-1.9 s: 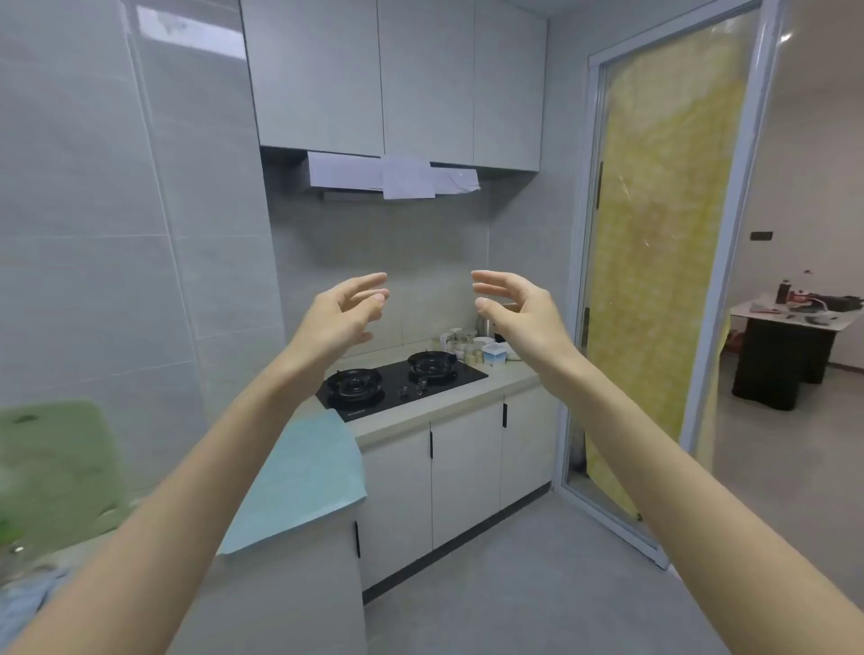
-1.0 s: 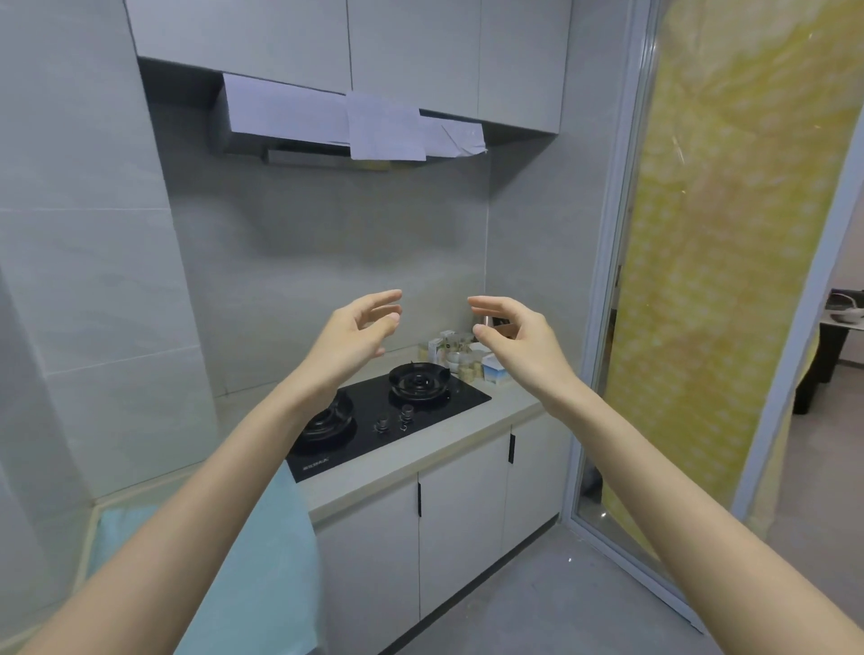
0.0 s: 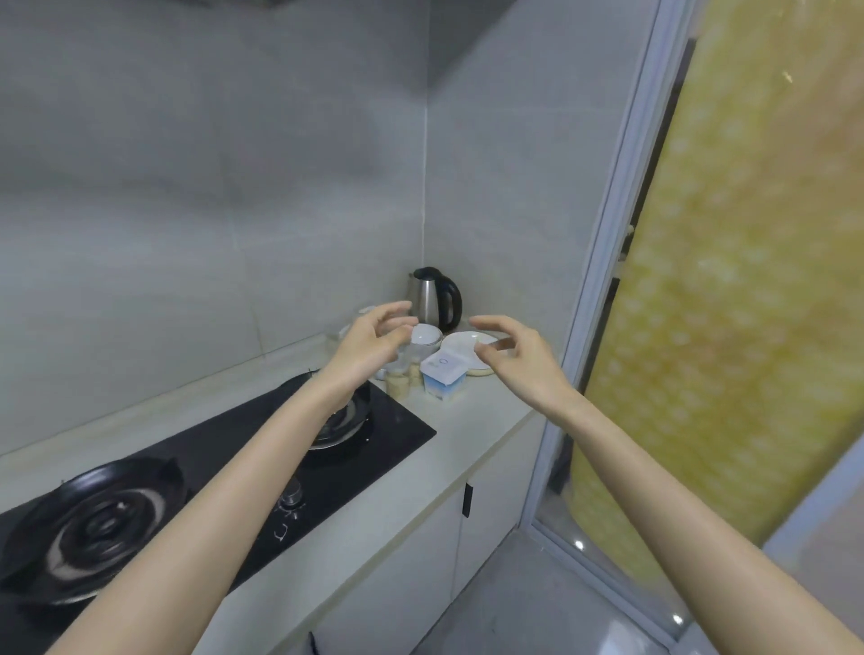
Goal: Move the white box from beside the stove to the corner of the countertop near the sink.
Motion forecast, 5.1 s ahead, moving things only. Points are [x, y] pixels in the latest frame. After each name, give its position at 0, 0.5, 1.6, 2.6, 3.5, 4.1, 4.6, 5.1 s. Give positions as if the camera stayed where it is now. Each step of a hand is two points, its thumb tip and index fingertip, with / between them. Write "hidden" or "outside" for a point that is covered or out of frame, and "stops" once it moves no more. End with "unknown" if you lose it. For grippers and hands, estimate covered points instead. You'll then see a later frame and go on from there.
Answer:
white box with blue label: [443, 374] [443, 374] [445, 370] [455, 478] hidden hidden hidden hidden
left hand: [409, 326]/[411, 301] [427, 341]/[426, 329] [439, 367]/[430, 365] [481, 497]/[443, 497] unknown
right hand: [480, 342]/[466, 318] [483, 338]/[474, 326] [452, 356]/[440, 349] [453, 454]/[413, 451] unknown

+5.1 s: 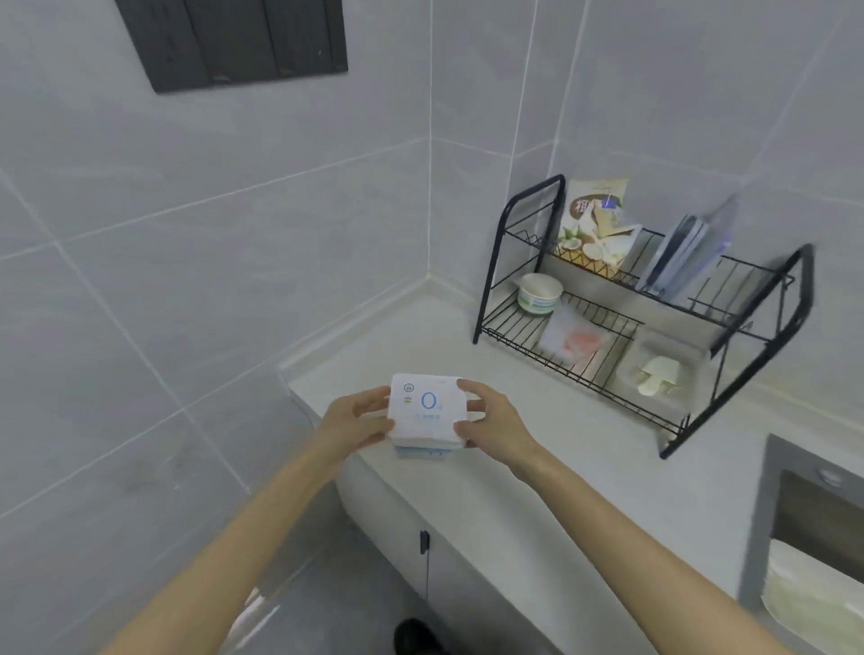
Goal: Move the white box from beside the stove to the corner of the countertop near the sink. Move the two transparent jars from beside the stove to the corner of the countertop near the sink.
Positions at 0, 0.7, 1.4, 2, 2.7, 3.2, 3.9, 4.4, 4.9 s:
white box with blue label: [428, 413] [422, 325] [432, 293] stops
left hand: [392, 423]/[391, 389] [389, 317]/[403, 302] [404, 284]/[424, 274] [462, 307]/[480, 295] outside unknown
right hand: [458, 426]/[457, 382] [431, 331]/[445, 308] [435, 308]/[449, 289] [497, 350]/[505, 331] outside unknown

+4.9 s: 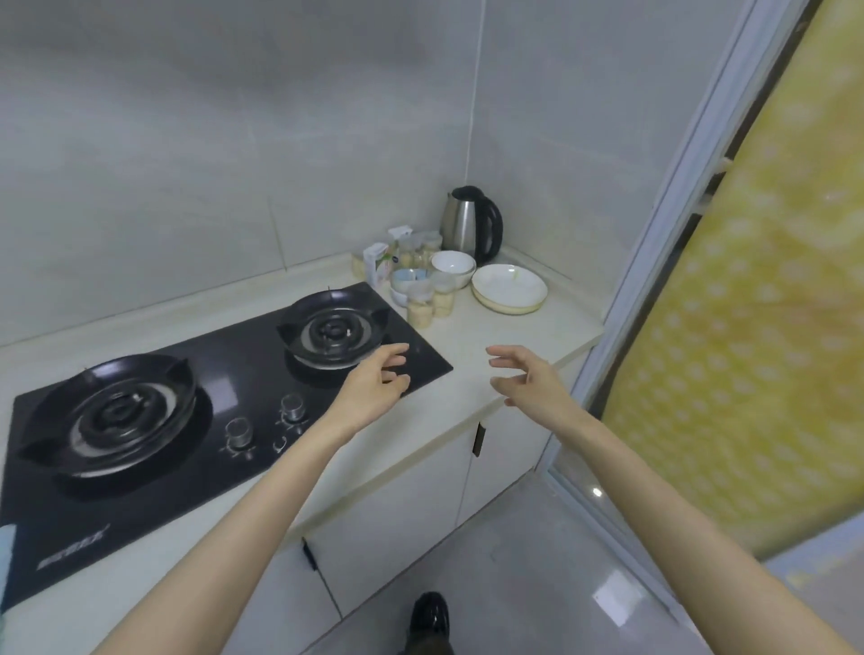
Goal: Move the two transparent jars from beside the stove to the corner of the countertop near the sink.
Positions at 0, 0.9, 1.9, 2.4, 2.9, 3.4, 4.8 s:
transparent lidded jar: [420, 305] [421, 295] [416, 284] [374, 318] [330, 617] hidden hidden
transparent lidded jar: [441, 293] [444, 287] [426, 274] [374, 295] [306, 496] outside hidden
left hand: [405, 374]/[406, 343] [429, 295]/[412, 274] [440, 272]/[413, 259] [405, 297]/[365, 286] [385, 560]/[294, 613] unknown
right hand: [493, 376]/[487, 348] [453, 286]/[445, 269] [438, 272]/[427, 248] [401, 292]/[373, 260] [363, 501]/[288, 450] unknown

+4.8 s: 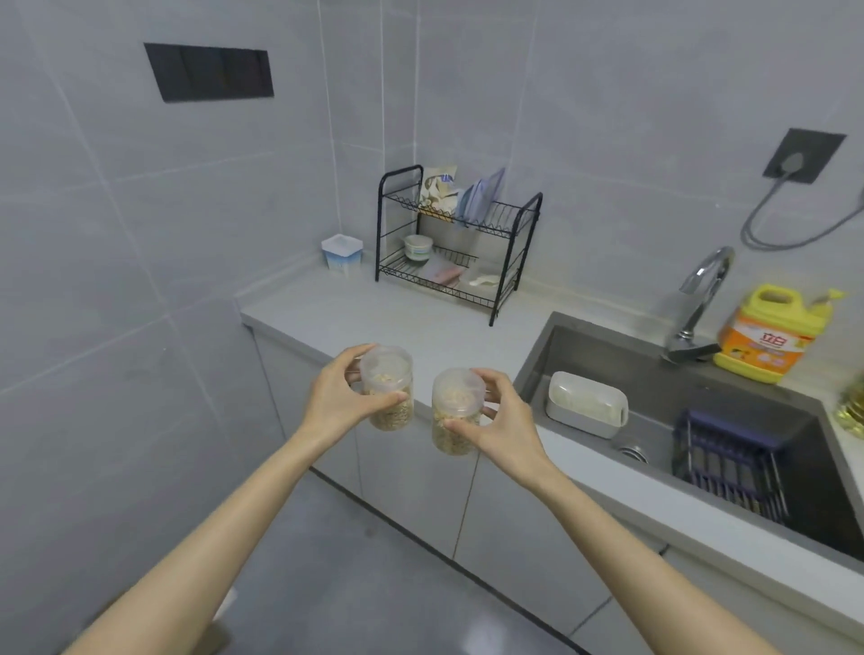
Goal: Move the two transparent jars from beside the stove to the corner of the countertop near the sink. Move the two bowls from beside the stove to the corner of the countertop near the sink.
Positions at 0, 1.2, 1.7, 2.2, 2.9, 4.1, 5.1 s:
transparent lidded jar: [387, 388] [311, 259] [316, 250] [321, 245] [321, 245] hidden hidden
transparent lidded jar: [458, 411] [353, 264] [352, 256] [362, 252] [357, 241] hidden hidden
left hand: [405, 397]/[380, 349] [322, 264]/[309, 249] [323, 256]/[320, 249] [328, 251]/[326, 242] [323, 249]/[321, 236] [504, 317]/[527, 309] outside
right hand: [443, 425]/[469, 374] [347, 270]/[360, 256] [344, 257]/[364, 251] [351, 256]/[372, 246] [353, 248]/[365, 237] [533, 363]/[544, 350] outside

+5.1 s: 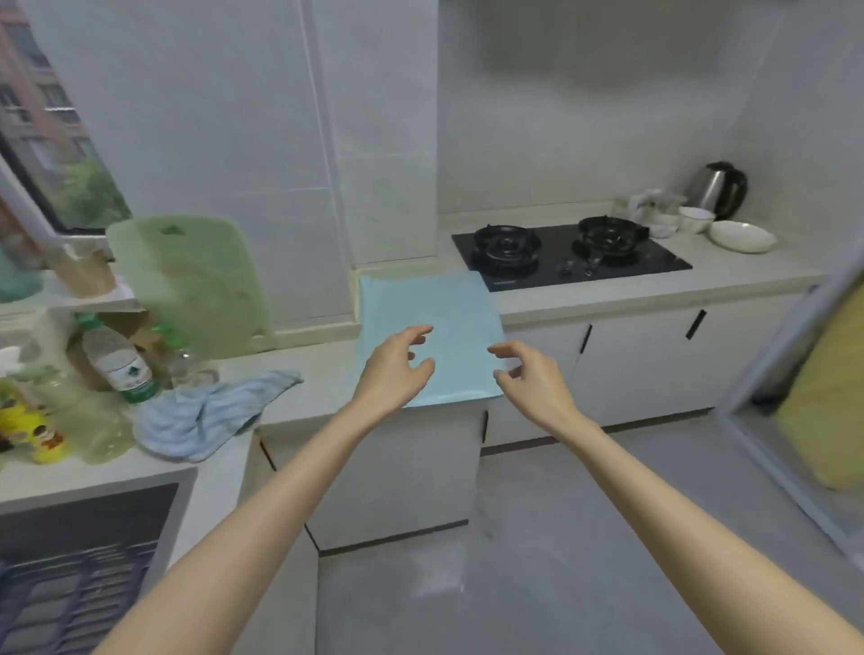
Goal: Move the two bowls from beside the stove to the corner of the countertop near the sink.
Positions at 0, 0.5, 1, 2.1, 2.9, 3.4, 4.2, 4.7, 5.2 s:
two stacked bowls, blue floral on top: [661, 224] [661, 224] [661, 224] [661, 224] [665, 223] [671, 209] [641, 190] [650, 246] [730, 376]
left hand: [432, 356]/[430, 322] [580, 277]/[585, 255] [673, 222]/[674, 207] [667, 190]/[656, 200] [652, 203]/[656, 216] [659, 189]/[660, 204] [649, 180]/[635, 185] [677, 238]/[647, 249] [789, 383]/[761, 392]
right hand: [498, 373]/[488, 348] [641, 302]/[637, 285] [733, 235]/[727, 223] [706, 204]/[703, 208] [680, 218]/[676, 223] [687, 205]/[683, 208] [654, 179]/[644, 188] [656, 229]/[638, 244] [708, 351]/[688, 365]

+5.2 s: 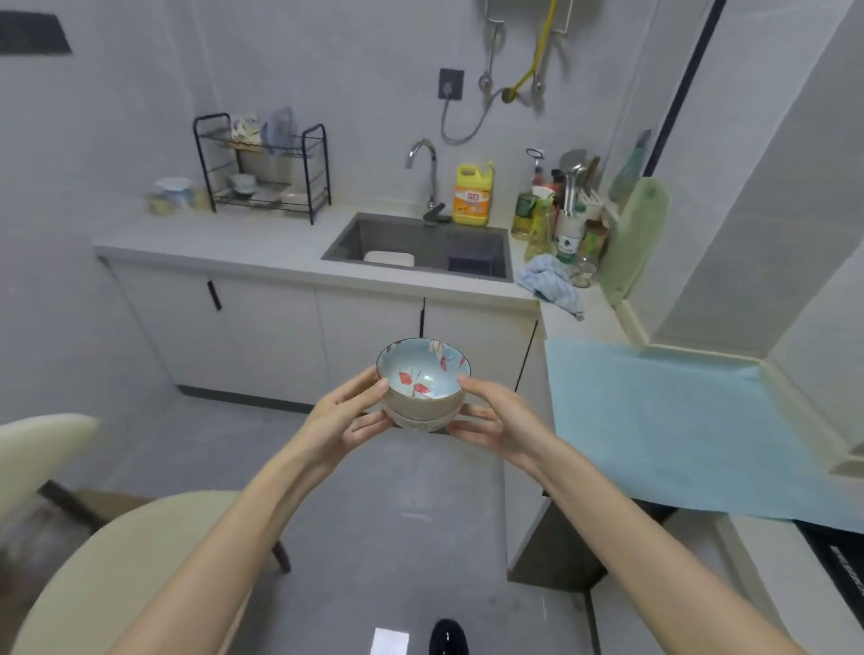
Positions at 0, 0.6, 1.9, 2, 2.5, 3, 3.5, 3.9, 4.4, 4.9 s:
two stacked bowls, blue floral on top: [423, 382] [278, 253] [154, 193] [150, 192] [137, 187] [133, 193] [132, 197] [130, 198] [130, 198] hidden
left hand: [388, 385]/[392, 364] [255, 253]/[249, 252] [141, 196]/[141, 195] [137, 197]/[137, 194] [130, 191]/[132, 189] [125, 194]/[127, 193] [125, 199]/[127, 197] [126, 210]/[131, 214] [185, 186]/[192, 185] [261, 167]/[272, 169]
right hand: [455, 382]/[455, 387] [300, 251]/[303, 263] [171, 197]/[173, 201] [166, 196]/[167, 201] [150, 188]/[152, 198] [143, 196]/[149, 208] [148, 205]/[147, 207] [160, 203]/[163, 207] [207, 188]/[213, 190] [281, 190]/[293, 192]

